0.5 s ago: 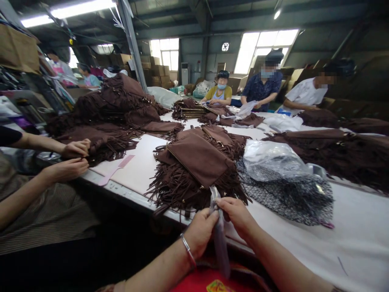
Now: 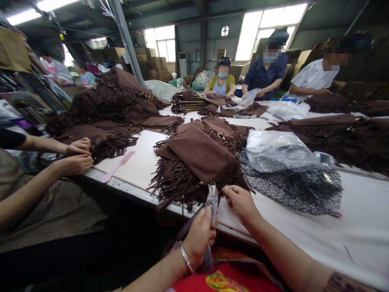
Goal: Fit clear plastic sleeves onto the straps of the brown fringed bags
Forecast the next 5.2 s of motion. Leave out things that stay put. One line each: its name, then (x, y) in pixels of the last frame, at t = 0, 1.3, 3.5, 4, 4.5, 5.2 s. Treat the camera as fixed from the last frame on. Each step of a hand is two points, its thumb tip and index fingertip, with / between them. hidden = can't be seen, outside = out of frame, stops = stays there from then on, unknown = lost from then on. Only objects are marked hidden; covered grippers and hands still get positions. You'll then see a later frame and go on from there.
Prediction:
brown fringed bag with gold zipper: (199, 158) (199, 158) hidden hidden (219, 154) (217, 157)
long clear plastic strap sleeve: (209, 227) (205, 214) hidden hidden (217, 193) (215, 192)
right hand: (223, 189)/(223, 193) (212, 206)/(210, 212) (336, 168)/(331, 173) (332, 188)/(325, 192) (290, 210)/(288, 208) (212, 198)/(218, 208)

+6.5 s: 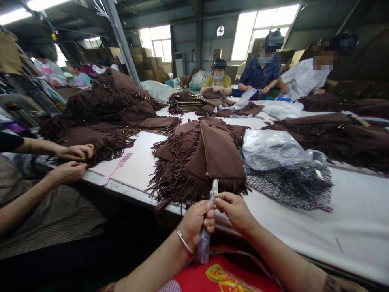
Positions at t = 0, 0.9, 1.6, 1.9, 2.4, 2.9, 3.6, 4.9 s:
brown fringed bag with gold zipper: (215, 157) (215, 157) (218, 157) (221, 162) (221, 164) (219, 163) (219, 162) hidden
long clear plastic strap sleeve: (207, 225) (212, 215) (249, 221) (251, 216) (255, 206) (249, 211) (260, 231) (265, 248)
left hand: (214, 202)/(214, 206) (218, 203)/(219, 211) (214, 182)/(214, 181) (229, 188)/(222, 193) (235, 192)/(230, 200) (233, 190)/(225, 197) (233, 193)/(228, 200) unknown
right hand: (215, 200)/(214, 203) (223, 197)/(218, 204) (232, 203)/(229, 200) (231, 203)/(227, 202) (231, 204)/(230, 214) (238, 202)/(231, 212) (242, 198)/(231, 206) unknown

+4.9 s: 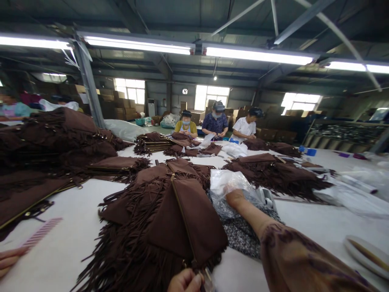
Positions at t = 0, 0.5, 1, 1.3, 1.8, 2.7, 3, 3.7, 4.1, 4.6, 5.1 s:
small clear plastic wrap: hidden (234, 203) outside outside outside outside outside outside outside outside (189, 290)

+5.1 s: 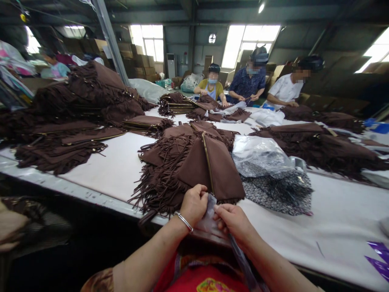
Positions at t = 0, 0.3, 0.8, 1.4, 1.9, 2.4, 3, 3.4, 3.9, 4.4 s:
small clear plastic wrap: (210, 211) (212, 206) (210, 207) (208, 200) (207, 205) (210, 199) (210, 203) (212, 206) (213, 210) (214, 210)
left hand: (208, 195)/(209, 190) (209, 190)/(210, 185) (210, 198)/(209, 206) (213, 195)/(211, 204) (208, 189)/(214, 207) (214, 202)/(212, 210) (212, 202)/(213, 212) (210, 206)/(211, 207) (216, 207)/(215, 218) (215, 205)/(216, 215)
right hand: (215, 205)/(215, 217) (214, 203)/(214, 210) (216, 202)/(216, 208) (224, 206)/(221, 206) (218, 199)/(213, 202) (218, 199)/(213, 201) (215, 203)/(208, 202) (215, 202)/(211, 205) (218, 207)/(213, 209) (222, 215)/(211, 210)

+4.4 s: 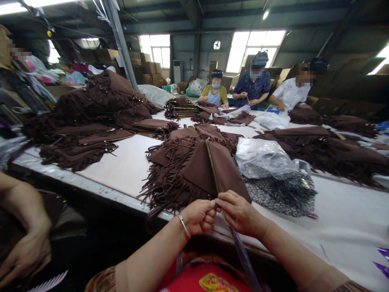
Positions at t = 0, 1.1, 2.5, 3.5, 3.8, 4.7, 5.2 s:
left hand: (217, 201)/(218, 210) (217, 204)/(218, 215) (218, 204)/(220, 215) (212, 214)/(214, 214) (215, 210)/(215, 215) (218, 207)/(218, 218) (213, 216)/(214, 220)
right hand: (224, 211)/(214, 206) (294, 187)/(291, 178) (266, 212)/(264, 219) (214, 203)/(223, 216) (219, 210)/(221, 218) (222, 215)/(222, 222) (219, 204)/(213, 198)

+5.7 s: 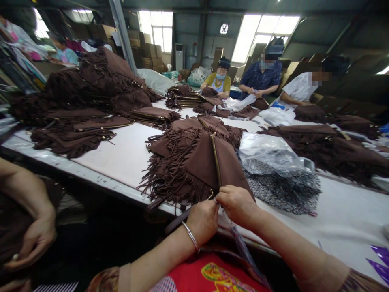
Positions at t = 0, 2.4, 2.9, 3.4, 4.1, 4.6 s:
brown fringed bag with gold zipper: (216, 165) (200, 171) stops
brown fringed bag with gold zipper: (214, 126) (224, 127) (225, 135) (226, 146) (239, 171) (241, 177)
left hand: (216, 207)/(217, 212) (230, 113)/(226, 111) unknown

